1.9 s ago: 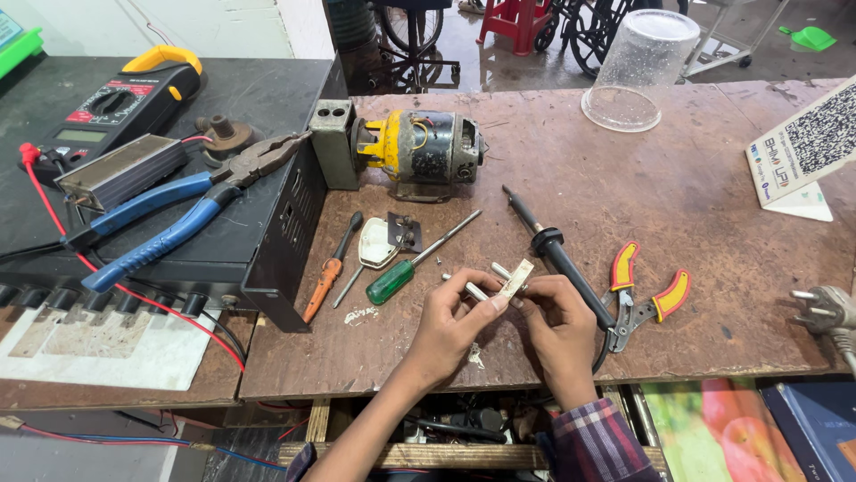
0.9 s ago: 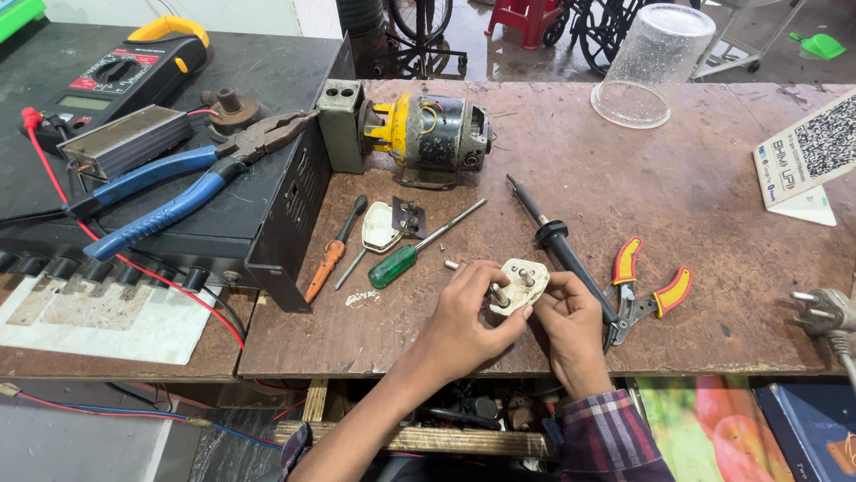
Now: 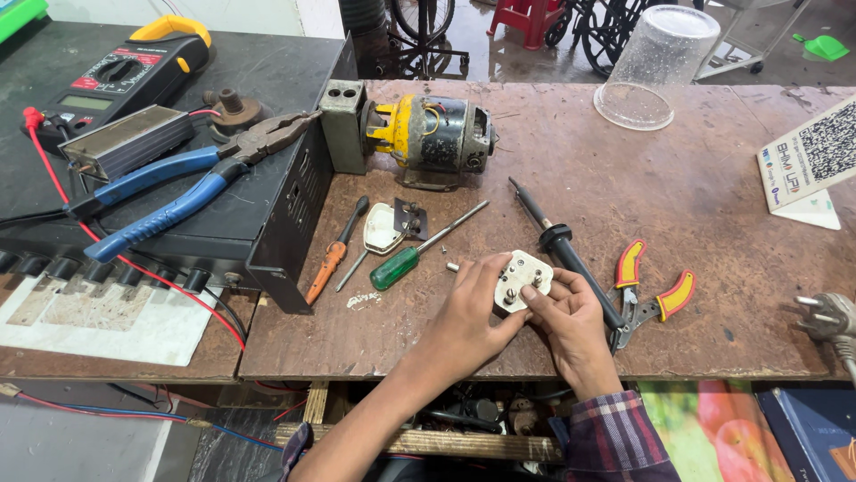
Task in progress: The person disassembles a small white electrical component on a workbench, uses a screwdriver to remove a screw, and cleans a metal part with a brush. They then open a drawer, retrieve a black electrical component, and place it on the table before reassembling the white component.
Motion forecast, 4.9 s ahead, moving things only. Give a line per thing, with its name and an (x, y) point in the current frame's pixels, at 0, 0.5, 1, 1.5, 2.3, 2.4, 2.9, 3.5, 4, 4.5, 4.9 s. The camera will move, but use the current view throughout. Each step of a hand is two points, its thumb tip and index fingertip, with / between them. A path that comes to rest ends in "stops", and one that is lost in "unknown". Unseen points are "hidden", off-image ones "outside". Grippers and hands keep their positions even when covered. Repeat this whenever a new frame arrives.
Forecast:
white plug base with metal pins: (523, 283) (535, 285) (541, 283) (555, 287) (529, 293) (527, 288) (518, 261) (511, 263) stops
wooden drawer: (461, 420) (461, 420) (461, 420) (461, 420) (461, 420) (461, 420) (461, 420) (461, 420) (466, 425) (468, 407) (471, 383)
left hand: (524, 314)/(509, 254) (496, 313)/(518, 256) (476, 317)/(478, 280) (475, 321)/(459, 298) (481, 323)/(501, 270) (494, 314)/(516, 286) (495, 247)/(507, 236) (487, 385)/(483, 356) (491, 380)/(468, 355) (483, 373)/(477, 347) (480, 379)/(456, 388)
right hand: (534, 289)/(548, 269) (540, 291)/(555, 268) (542, 289)/(563, 265) (563, 297)/(587, 268) (530, 302)/(562, 248) (531, 301)/(560, 247) (529, 336)/(543, 283) outside/(552, 443) outside/(592, 463) (550, 459)/(575, 420) (544, 421)/(561, 389)

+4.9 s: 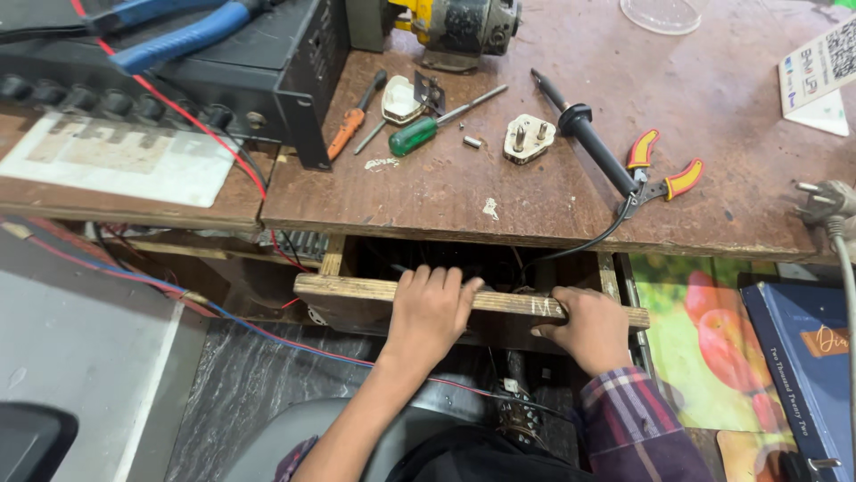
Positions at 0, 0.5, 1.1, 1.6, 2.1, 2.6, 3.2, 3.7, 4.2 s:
wooden drawer: (475, 274) (475, 263) (471, 314) (469, 324) stops
round rusty metal part: (527, 310) (527, 310) (527, 310) (527, 310) (527, 310) (527, 310) (527, 310) (522, 356) hidden
black round part with coiled wire: hidden hidden (479, 340) (479, 340) (479, 340) (482, 346) (484, 350) (447, 343) (452, 339)
left hand: (480, 284)/(456, 292) (497, 268)/(453, 278) (499, 406)/(439, 394) (504, 473)/(438, 426) (444, 377)/(428, 393) (492, 363)/(468, 341) (488, 361)/(471, 350) (433, 348)/(421, 323) (514, 370)/(515, 369)
right hand: (536, 332)/(554, 305) (536, 307)/(559, 286) (571, 431)/(561, 389) (576, 465)/(567, 424) (555, 466)/(559, 415) (569, 372)/(578, 395) (557, 380)/(562, 387) (524, 373)/(540, 370) (517, 386)/(536, 339)

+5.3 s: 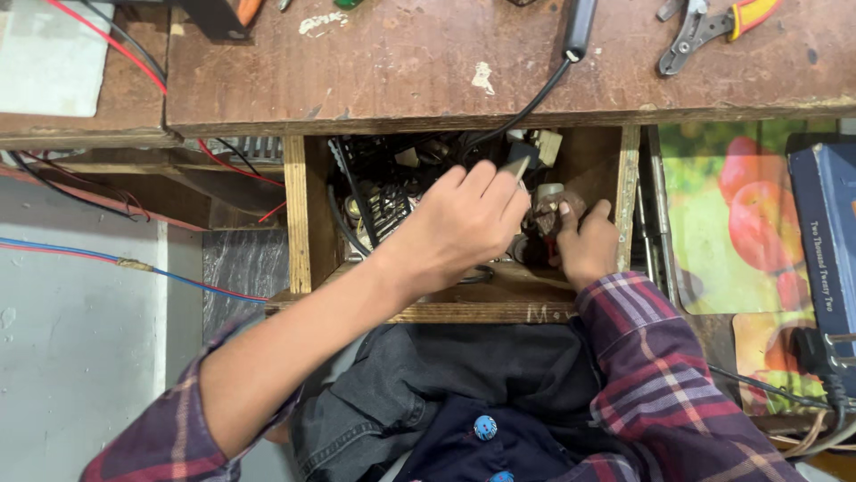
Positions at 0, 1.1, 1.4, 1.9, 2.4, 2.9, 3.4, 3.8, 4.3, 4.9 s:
grey metal angle bracket: (515, 169) outside outside outside (275, 26) (289, 30) stops
round rusty metal part: (556, 212) (542, 225) (533, 227) stops
left hand: (485, 223)/(500, 207) outside/(134, 20) outside/(165, 9) outside outside/(199, 26) (240, 11)/(225, 38) (252, 16)/(237, 39) (260, 23)/(240, 35) (266, 25)/(243, 37) (256, 21)/(235, 37)
right hand: (565, 208)/(587, 218) (547, 225)/(542, 234) (535, 237)/(549, 229) (542, 259)/(535, 253) (529, 281)/(509, 268) (517, 294)/(513, 288) (516, 278)/(507, 271) (514, 269)/(510, 265) (513, 273)/(512, 273) (512, 279)/(510, 277)

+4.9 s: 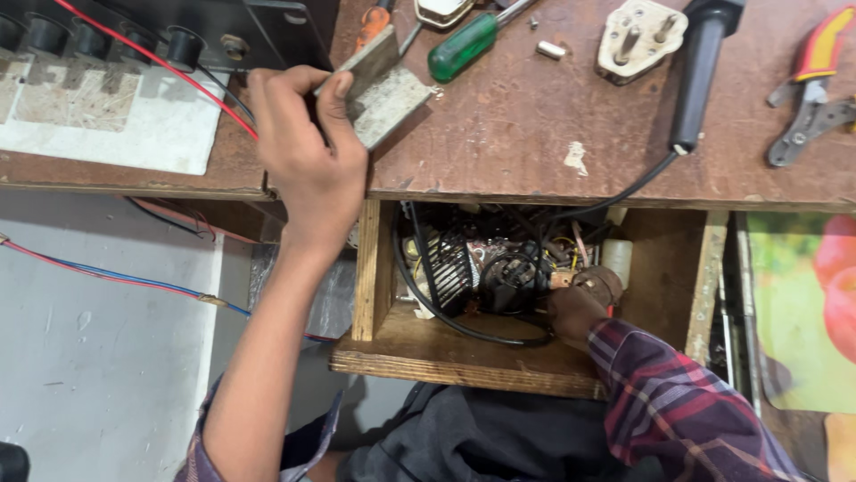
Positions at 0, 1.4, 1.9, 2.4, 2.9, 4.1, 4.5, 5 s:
grey metal angle bracket: (381, 91) hidden (463, 295) stops
black and cream electrical component: (585, 197) (585, 197) (585, 197) hidden hidden hidden hidden (640, 271)
left hand: (342, 74)/(322, 88) (445, 270)/(458, 251) (474, 313)/(458, 317) (486, 322)/(456, 282) (480, 312)/(437, 262) (601, 227)/(597, 228) (567, 218)/(574, 215) (566, 296)/(606, 243)
right hand: (553, 320)/(551, 317) (548, 322)/(554, 318) (540, 313)/(546, 314) (624, 290)/(630, 289) (633, 300)/(644, 300) (693, 275)/(701, 281) (673, 299)/(679, 306) (702, 274)/(703, 281)

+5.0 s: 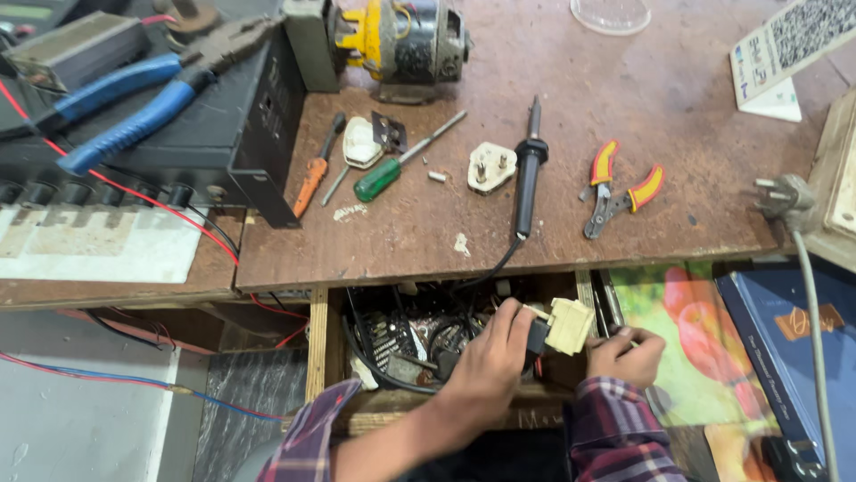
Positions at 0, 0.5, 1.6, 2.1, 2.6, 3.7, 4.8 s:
wooden drawer: (451, 355) (451, 355) (451, 355) (451, 355) (451, 355) (437, 310) (435, 310)
black and cream electrical component: (556, 328) (505, 236) (501, 89) (500, 94) stops
left hand: (506, 361)/(526, 308) (463, 273)/(463, 228) (489, 108)/(491, 87) (499, 91)/(477, 79) (493, 377)/(460, 333) (496, 294)/(482, 262) (523, 337)/(493, 300)
right hand: (624, 330)/(627, 336) (555, 232)/(558, 233) (551, 228)/(553, 227) (549, 226)/(552, 226) (559, 234)/(559, 233) (577, 251)/(581, 249) (579, 286)/(582, 283)

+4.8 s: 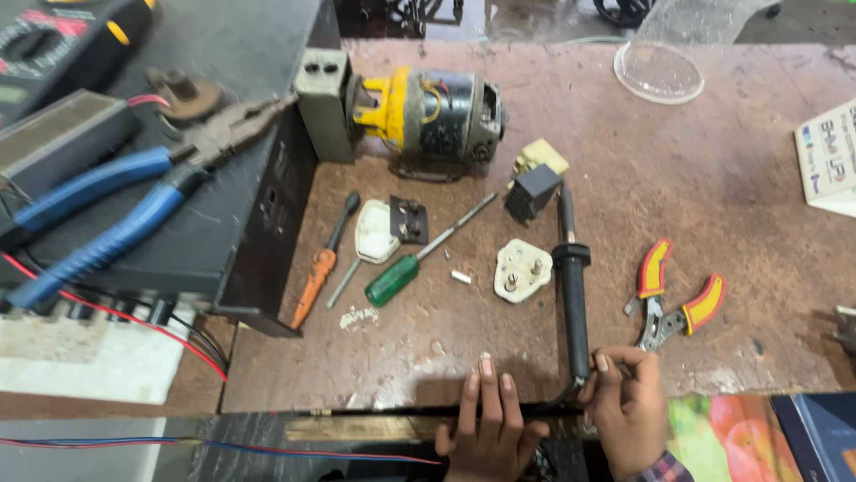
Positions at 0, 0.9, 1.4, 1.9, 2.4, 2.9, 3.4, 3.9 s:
wooden drawer: (448, 423) (468, 435) stops
black soldering iron: (572, 272) (572, 272) (572, 272) (581, 264) (582, 258) stops
left hand: (541, 425)/(509, 377) (560, 373)/(585, 332) (571, 337)/(573, 328) (483, 267)/(496, 252) (479, 278)/(505, 238) (479, 277)/(500, 246) (480, 254)/(485, 240) (488, 263)/(499, 250)
right hand: (602, 361)/(605, 356) (589, 342)/(593, 337) (586, 347)/(592, 332) (567, 347)/(550, 310) (530, 304)/(558, 259) (527, 281)/(550, 252) (519, 271)/(548, 247) (518, 271)/(548, 249)

